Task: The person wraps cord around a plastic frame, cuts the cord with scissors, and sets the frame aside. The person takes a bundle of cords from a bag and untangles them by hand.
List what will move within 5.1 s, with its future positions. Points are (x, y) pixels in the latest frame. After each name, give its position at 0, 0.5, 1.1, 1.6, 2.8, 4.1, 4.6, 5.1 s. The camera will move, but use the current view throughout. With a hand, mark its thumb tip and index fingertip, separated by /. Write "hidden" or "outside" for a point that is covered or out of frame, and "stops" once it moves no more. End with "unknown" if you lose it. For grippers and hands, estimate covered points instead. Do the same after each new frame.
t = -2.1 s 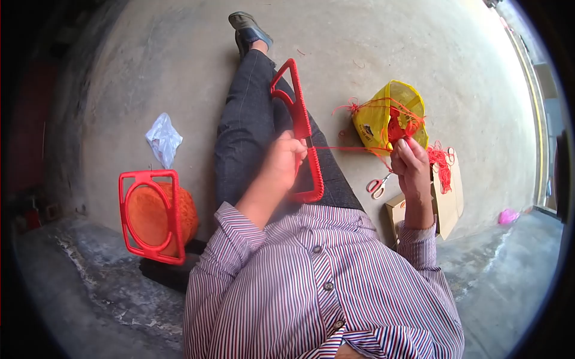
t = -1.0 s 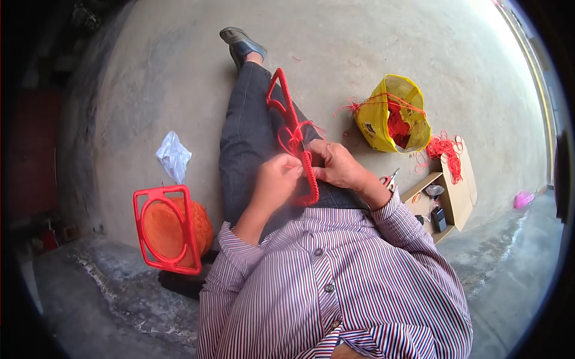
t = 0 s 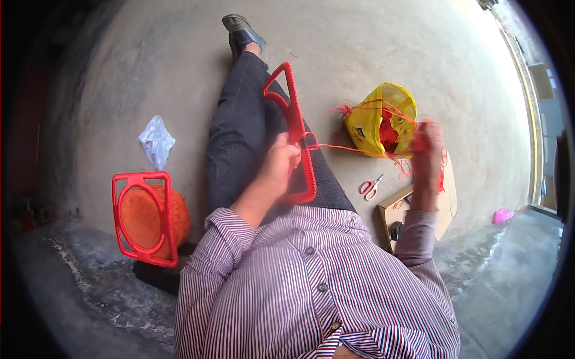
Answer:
red plastic frame: (295, 130) (298, 129) (292, 129) (313, 128) (291, 127) stops
red cord bundle: (409, 148) (335, 160) (310, 151) (301, 140) (367, 132) (314, 143) (375, 134) (330, 148)
left hand: (297, 149)/(301, 137) (299, 148)/(304, 138) (282, 150)/(281, 149) (286, 139)/(283, 136) (291, 140)/(295, 135) (276, 145)/(273, 134) (292, 147)/(299, 137) (293, 142)/(300, 136)
right hand: (430, 122)/(423, 121) (346, 159)/(344, 163) (318, 159)/(314, 150) (315, 154)/(319, 136) (360, 132)/(363, 142) (324, 140)/(323, 134) (398, 119)/(392, 120) (338, 146)/(338, 154)

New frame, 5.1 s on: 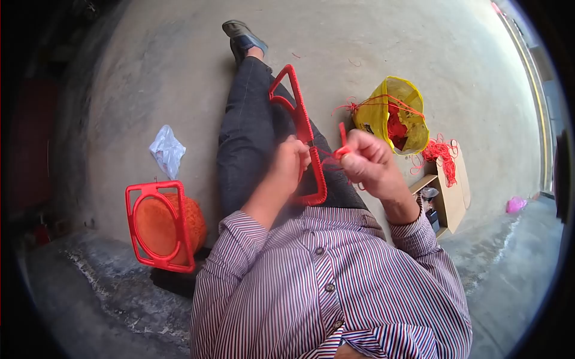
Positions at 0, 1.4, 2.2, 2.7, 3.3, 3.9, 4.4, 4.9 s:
red cord bundle: (340, 152) (399, 130) (370, 138) (299, 122) (307, 141) (393, 138) (332, 148) (312, 149)
left hand: (303, 145)/(310, 139) (301, 136)/(299, 137) (299, 144)/(305, 142) (299, 115)/(296, 113) (295, 153)/(290, 142) (303, 147)/(308, 137) (304, 145)/(310, 138) (286, 139)/(287, 149)
right hand: (347, 149)/(348, 157) (483, 100)/(478, 105) (367, 145)/(364, 150) (321, 126)/(322, 116) (316, 155)/(318, 151) (419, 115)/(410, 115) (343, 149)/(344, 150) (323, 153)/(322, 148)

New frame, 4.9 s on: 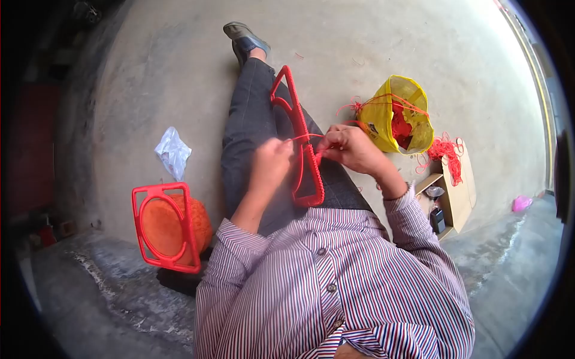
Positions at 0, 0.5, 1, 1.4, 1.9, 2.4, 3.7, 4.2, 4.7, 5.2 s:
red cord bundle: (314, 151) (326, 128) (386, 125) (353, 110) (375, 130) (285, 126) (340, 127) (358, 131) (311, 150) (351, 120)
left hand: (289, 141)/(290, 151) (309, 127)/(310, 142) (304, 133)/(303, 134) (301, 145)/(308, 138) (297, 140)/(303, 137) (271, 134)/(272, 129) (304, 152)/(311, 140) (303, 145)/(299, 124) (301, 151)/(301, 165) (306, 126)/(306, 135)
right hand: (326, 154)/(324, 149) (336, 135)/(329, 124) (409, 105)/(402, 105) (354, 111)/(348, 117) (377, 130)/(374, 136) (328, 125)/(329, 117) (351, 123)/(348, 131) (372, 126)/(372, 127) (310, 157)/(308, 157) (369, 109)/(360, 103)

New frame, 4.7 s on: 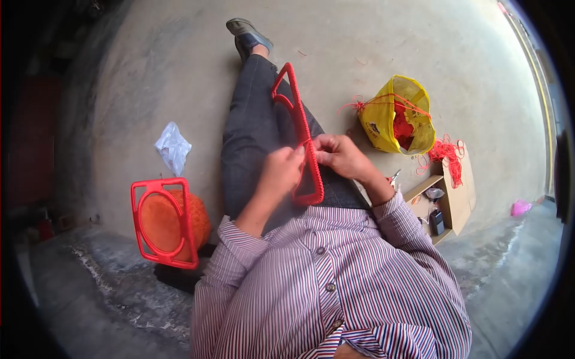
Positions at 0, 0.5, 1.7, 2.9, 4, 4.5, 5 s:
red plastic frame: (302, 132) (302, 131) (299, 124) (305, 128) (305, 129) (300, 130) (313, 138)
red cord bundle: (312, 148) (353, 118) (344, 128) (324, 128) (369, 100) (430, 113) (452, 160)
left hand: (302, 149)/(301, 162) (308, 123)/(307, 132) (317, 144)/(316, 129) (298, 144)/(300, 141) (313, 148)/(315, 134) (308, 142)/(311, 135) (331, 162)/(322, 144)
right hand: (311, 155)/(308, 154) (371, 107)/(362, 101) (353, 138)/(347, 153) (342, 121)/(338, 124) (375, 94)/(377, 94) (441, 100)/(435, 86) (458, 146)/(450, 142)

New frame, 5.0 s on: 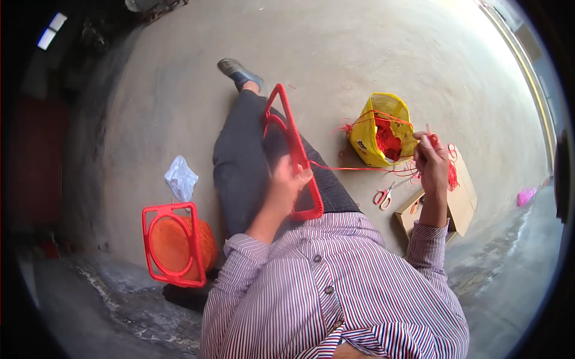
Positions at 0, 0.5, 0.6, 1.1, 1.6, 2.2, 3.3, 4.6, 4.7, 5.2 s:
red plastic frame: (293, 149) (293, 101) (276, 111) (246, 188) (238, 190) (244, 179) (246, 190) stops
red cord bundle: (422, 150) (418, 154) (410, 155) (331, 181) (331, 191) (347, 192) (324, 182) (315, 198) (314, 198) (315, 206)
left hand: (311, 168)/(304, 156) (366, 161)/(352, 134) (355, 167)/(339, 141) (293, 193)/(286, 184) (277, 189)/(278, 190) (279, 168)/(280, 171) (292, 190)/(294, 188) (285, 183)/(285, 178) (285, 184)/(284, 179) (285, 187)/(285, 181)
right hand: (425, 136)/(416, 134) (419, 147)/(413, 148) (409, 147)/(401, 148) (303, 182)/(301, 195) (283, 193)/(278, 195) (301, 190)/(300, 204) (320, 189)/(318, 197) (309, 210)/(298, 207) (308, 209)/(297, 206) (309, 221)/(298, 212)

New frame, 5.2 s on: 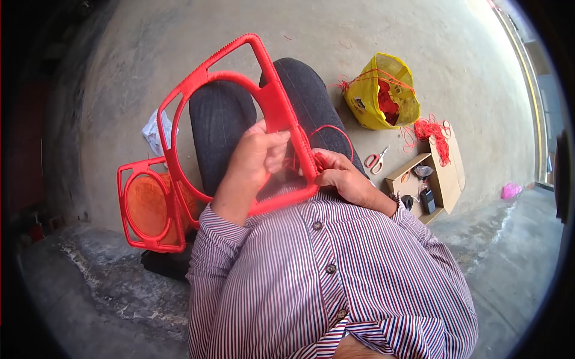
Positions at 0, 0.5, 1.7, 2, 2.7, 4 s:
red cord bundle: (321, 157) (328, 150) (323, 144) (319, 147) (315, 151) (384, 104)
left hand: (286, 133)/(286, 126) (284, 141)/(286, 136) (282, 169)/(284, 148) (283, 167)/(284, 150) (275, 151)/(273, 145) (270, 148)/(263, 128)
right hand: (314, 175)/(300, 164) (333, 155)/(337, 170) (306, 170)/(296, 155) (325, 158)/(308, 141) (320, 126)/(314, 102) (407, 109)/(402, 103)

